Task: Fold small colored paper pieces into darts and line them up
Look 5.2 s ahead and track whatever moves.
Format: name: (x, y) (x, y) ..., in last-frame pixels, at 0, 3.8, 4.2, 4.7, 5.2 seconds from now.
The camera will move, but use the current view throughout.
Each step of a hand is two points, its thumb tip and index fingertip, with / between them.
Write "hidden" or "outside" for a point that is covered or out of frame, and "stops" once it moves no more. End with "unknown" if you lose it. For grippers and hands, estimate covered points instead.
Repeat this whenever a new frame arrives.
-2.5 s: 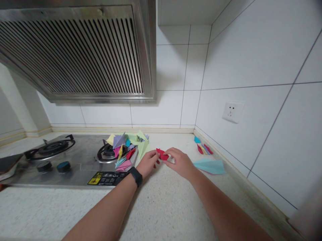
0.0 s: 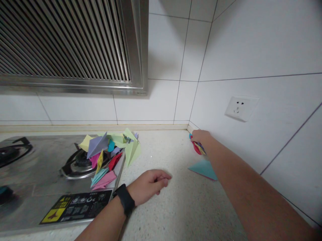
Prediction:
left hand: (169, 183)/(173, 180) (167, 179)/(171, 181) (168, 180)/(170, 182) (165, 181)/(163, 190) (138, 163)/(137, 162)
right hand: (192, 140)/(194, 138) (193, 128)/(191, 126) (187, 141)/(180, 140) (162, 166)/(158, 168) (164, 166)/(159, 166)

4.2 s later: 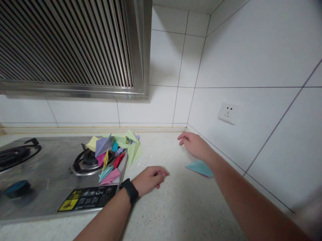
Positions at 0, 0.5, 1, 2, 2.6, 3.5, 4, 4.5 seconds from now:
light green paper airplane: (134, 152) (134, 152) (135, 149) (161, 152) (158, 152) (159, 150) (160, 151) (164, 145)
left hand: (167, 175)/(169, 178) (165, 176)/(163, 184) (140, 161)/(139, 160) (152, 157)/(152, 158) (158, 164)/(157, 162) (155, 159)/(152, 163) (156, 161)/(154, 162) (156, 162)/(153, 154)
right hand: (184, 141)/(177, 141) (162, 164)/(158, 165) (163, 164)/(159, 164) (167, 156)/(164, 156) (161, 160)/(160, 160) (165, 156)/(164, 158) (159, 164)/(158, 164) (163, 157)/(163, 157)

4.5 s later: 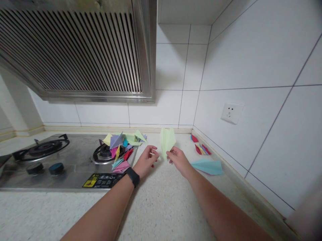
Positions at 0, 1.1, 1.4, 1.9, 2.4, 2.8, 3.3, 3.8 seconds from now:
light green paper airplane: (167, 141) (163, 144) (164, 145) (165, 149) (167, 150) (185, 140) (183, 143) (182, 145)
left hand: (159, 155)/(158, 149) (154, 150)/(154, 153) (154, 150)/(153, 153) (154, 150)/(154, 152) (150, 147)/(153, 151) (150, 146)/(155, 153) (152, 147)/(157, 155) (152, 148)/(157, 155)
right hand: (167, 152)/(167, 153) (174, 149)/(173, 143) (182, 146)/(182, 142) (179, 146)/(178, 142) (177, 146)/(176, 145) (184, 144)/(182, 144) (181, 146)/(179, 146) (181, 147)/(178, 148)

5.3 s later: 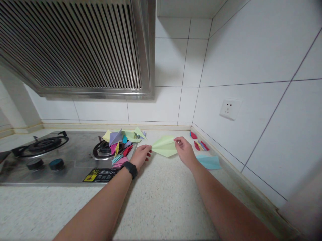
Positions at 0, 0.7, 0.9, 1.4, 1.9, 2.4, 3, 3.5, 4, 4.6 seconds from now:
light green paper airplane: (165, 146) (162, 149) (162, 150) (167, 141) (167, 142) (164, 147) (162, 148) (162, 146) (162, 146) (151, 150)
left hand: (152, 146)/(152, 150) (148, 146)/(147, 149) (148, 146)/(147, 149) (146, 143)/(149, 151) (150, 143)/(152, 146) (151, 145)/(151, 144) (151, 146)/(150, 146) (150, 145)/(149, 144) (150, 144)/(149, 144) (147, 146)/(148, 143)
right hand: (178, 143)/(175, 140) (175, 146)/(166, 141) (174, 148)/(165, 144) (175, 141)/(172, 143) (174, 142)/(172, 143) (170, 146)/(168, 145) (171, 147)/(169, 148) (173, 145)/(171, 146) stops

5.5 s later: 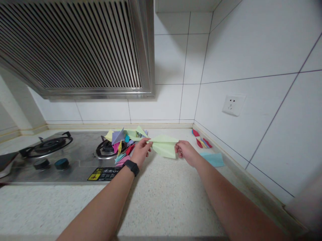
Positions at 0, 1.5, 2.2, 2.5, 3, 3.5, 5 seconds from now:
light green paper airplane: (164, 146) (181, 142) (204, 150) (207, 157) (213, 161) stops
left hand: (153, 143)/(152, 141) (154, 147)/(155, 145) (157, 151)/(159, 151) (158, 152)/(160, 152) (157, 153)/(160, 154) (165, 163)/(168, 163) (168, 165)/(166, 165)
right hand: (176, 145)/(176, 148) (184, 138)/(183, 137) (215, 141)/(214, 142) (214, 147)/(215, 147) (199, 152)/(196, 151) (204, 157)/(200, 158) (173, 160)/(170, 163)

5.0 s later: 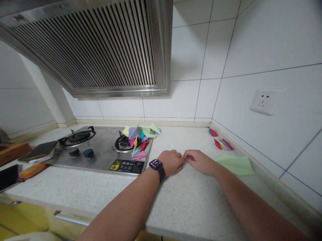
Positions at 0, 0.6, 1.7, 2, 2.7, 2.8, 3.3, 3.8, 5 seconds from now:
small red folded paper boat: (144, 145) (144, 145) (153, 142) (168, 141) (181, 151) (181, 151) (182, 152) (183, 147) (180, 152)
left hand: (183, 165)/(181, 164) (179, 160)/(178, 159) (152, 146)/(151, 142) (167, 145)/(165, 141) (181, 154)/(179, 149) (182, 154)/(180, 149) (178, 149)/(179, 150) (178, 148)/(178, 145) (179, 153)/(178, 154)
right hand: (189, 159)/(186, 162) (189, 160)/(184, 162) (190, 161)/(185, 163) (188, 158)/(183, 157) (185, 154)/(180, 149) (185, 154)/(181, 151) (185, 154)/(182, 153) (185, 147)/(184, 150) (182, 153)/(181, 155)

